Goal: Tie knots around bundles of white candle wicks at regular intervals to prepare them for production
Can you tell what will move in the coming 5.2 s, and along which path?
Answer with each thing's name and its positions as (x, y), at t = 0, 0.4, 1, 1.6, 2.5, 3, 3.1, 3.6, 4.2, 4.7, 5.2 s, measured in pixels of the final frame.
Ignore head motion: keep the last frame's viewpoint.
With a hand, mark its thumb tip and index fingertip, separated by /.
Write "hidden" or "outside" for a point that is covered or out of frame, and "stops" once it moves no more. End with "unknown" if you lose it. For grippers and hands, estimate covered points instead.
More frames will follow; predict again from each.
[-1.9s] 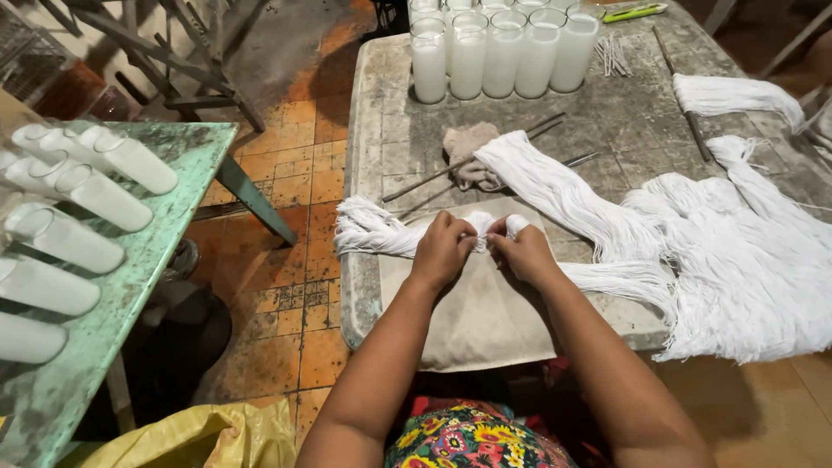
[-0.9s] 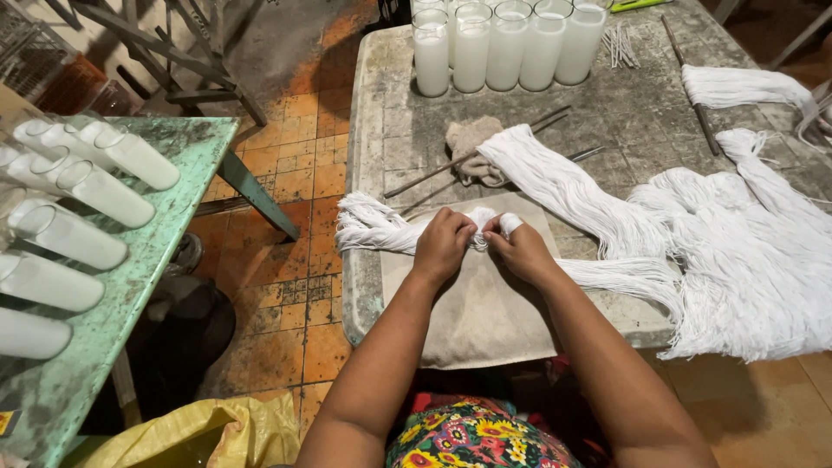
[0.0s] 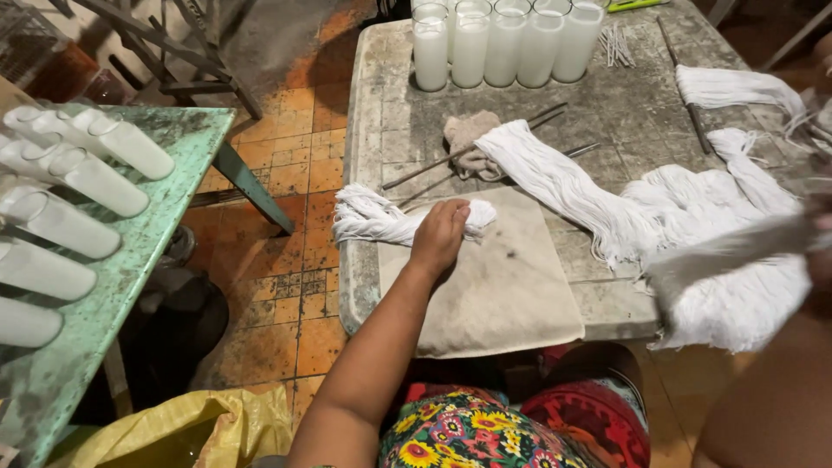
long looped bundle of white wicks: (722, 254) (606, 231) (595, 306) (616, 309) (600, 317) (628, 306) (629, 306) (633, 311) (626, 307) (636, 312) (639, 314)
left hand: (464, 208)/(467, 204) (562, 239)/(573, 218) (496, 269)/(489, 273) (424, 260)/(423, 260) (401, 275)/(397, 276) (391, 270)/(387, 269) (388, 268)/(386, 265) (523, 276)/(528, 254) (541, 288)/(540, 275) (529, 268)/(527, 260) (531, 274)/(528, 266)
right hand: (784, 205)/(792, 187) (565, 245)/(573, 232) (601, 256)/(601, 254) (651, 258)/(665, 260) (610, 255)/(607, 257) (687, 253)/(684, 231) (672, 249)/(682, 230) (524, 279)/(522, 247) (527, 280)/(518, 281) (538, 271)/(536, 273) (538, 274)/(541, 270)

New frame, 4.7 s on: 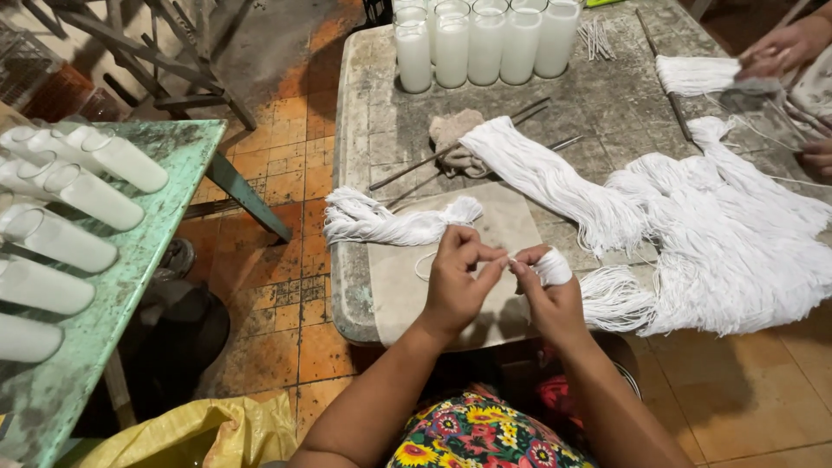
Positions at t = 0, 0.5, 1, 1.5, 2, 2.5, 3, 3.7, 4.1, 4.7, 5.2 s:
long looped bundle of white wicks: (611, 299) (613, 300) (611, 300) (618, 271) (605, 262) (593, 264) (597, 264) (585, 247) (703, 255) (558, 266) (589, 280)
left hand: (506, 260)/(503, 252) (508, 266)/(504, 259) (513, 267)/(512, 260) (527, 285)/(531, 288) (458, 232)/(455, 225) (460, 231)/(457, 225) (460, 232)/(459, 226) (460, 238)/(456, 218) (469, 229)/(468, 210) (500, 251)/(500, 255) (385, 265)/(385, 266)
right hand: (516, 264)/(514, 266) (515, 266)/(517, 262) (551, 253)/(544, 264) (696, 194)/(689, 188) (490, 220)/(492, 209) (473, 228)/(474, 221) (472, 229)/(472, 225) (573, 187)/(571, 196) (712, 156)/(721, 200) (546, 227)/(543, 232) (627, 226)/(622, 231)

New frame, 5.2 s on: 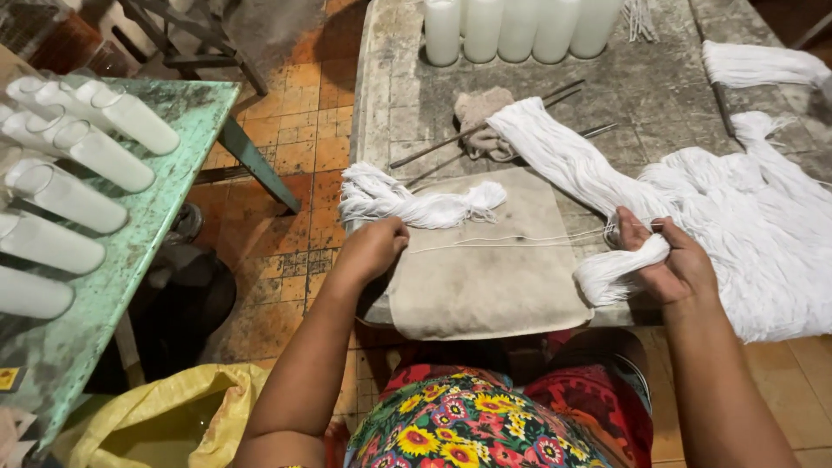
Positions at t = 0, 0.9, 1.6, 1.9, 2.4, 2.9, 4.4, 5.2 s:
long looped bundle of white wicks: (614, 270) (613, 279) (625, 284) (644, 275) (643, 273) (628, 274) (637, 272) (690, 259)
left hand: (405, 241)/(405, 242) (428, 234)/(426, 239) (408, 253)/(404, 253) (405, 254)/(405, 250) (544, 254)/(547, 221) (550, 272)/(552, 259) (537, 248)/(535, 240) (483, 214)/(488, 212)
right hand: (662, 217)/(655, 222) (661, 213)/(658, 224) (674, 212)/(670, 223) (691, 215)/(691, 225) (527, 246)/(533, 239) (535, 251)/(514, 254) (579, 233)/(567, 245) (813, 162)/(788, 171)

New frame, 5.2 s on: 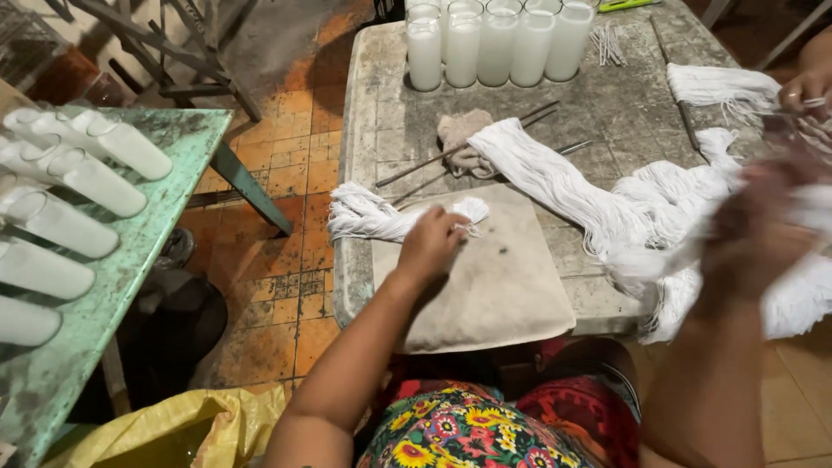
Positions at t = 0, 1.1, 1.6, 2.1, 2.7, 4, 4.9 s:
long looped bundle of white wicks: (657, 264) (607, 279) (580, 258) (657, 189) (594, 270) (598, 287) (605, 282)
left hand: (463, 229)/(469, 226) (464, 226)/(465, 217) (465, 232)/(465, 219) (490, 204)/(499, 199) (482, 251)/(478, 258) (424, 276)/(419, 277) (514, 265)/(516, 238)
right hand: (755, 170)/(736, 179) (470, 237)/(471, 230) (558, 195)/(558, 205) (622, 205)/(626, 198) (602, 218)/(599, 216) (641, 242)/(648, 227) (505, 263)/(522, 222)

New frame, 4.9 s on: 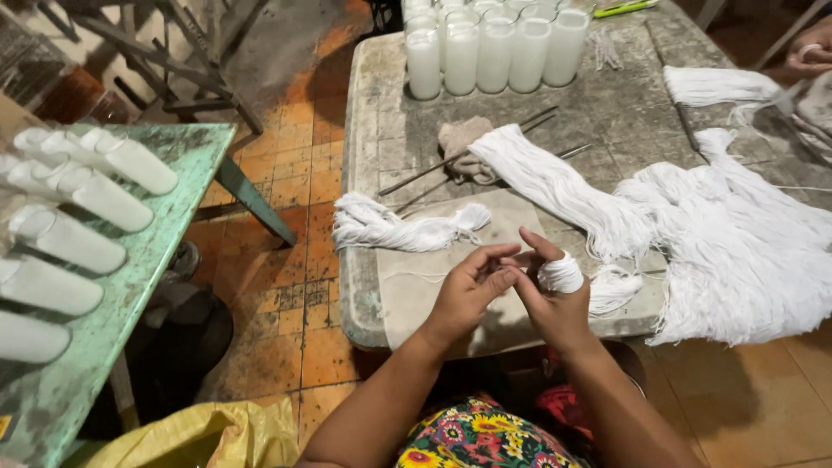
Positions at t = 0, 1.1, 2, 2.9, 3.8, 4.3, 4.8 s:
long looped bundle of white wicks: (606, 289) (599, 290) (541, 283) (617, 266) (602, 245) (569, 227) (586, 293)
left hand: (514, 272)/(516, 245) (507, 267)/(507, 261) (513, 266)/(511, 254) (456, 235)/(458, 224) (455, 234)/(456, 224) (517, 238)/(527, 219) (410, 265)/(409, 271)
right hand: (506, 270)/(521, 229) (515, 260)/(515, 259) (550, 253)/(544, 269) (516, 208)/(524, 215) (597, 183)/(596, 185) (548, 239)/(540, 242) (592, 244)/(593, 249)

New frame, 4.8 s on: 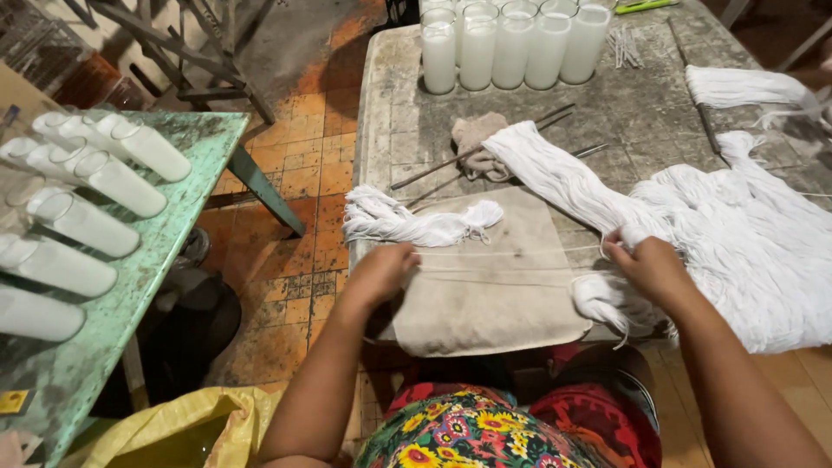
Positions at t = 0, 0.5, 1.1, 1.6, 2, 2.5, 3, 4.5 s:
long looped bundle of white wicks: (598, 296) (605, 295) (605, 292) (603, 292) (602, 291) (624, 280) (620, 313) (611, 309)
left hand: (420, 262)/(419, 268) (424, 272)/(423, 270) (409, 266)/(408, 268) (401, 266)/(400, 268) (411, 275)/(407, 274) (385, 260)/(381, 260) (512, 265)/(511, 239) (515, 264)/(514, 258)
right hand: (606, 247)/(607, 252) (616, 238)/(614, 246) (619, 224)/(613, 210) (619, 222)/(612, 214) (615, 222)/(608, 215) (646, 207)/(674, 175) (508, 262)/(508, 224) (523, 258)/(523, 258)

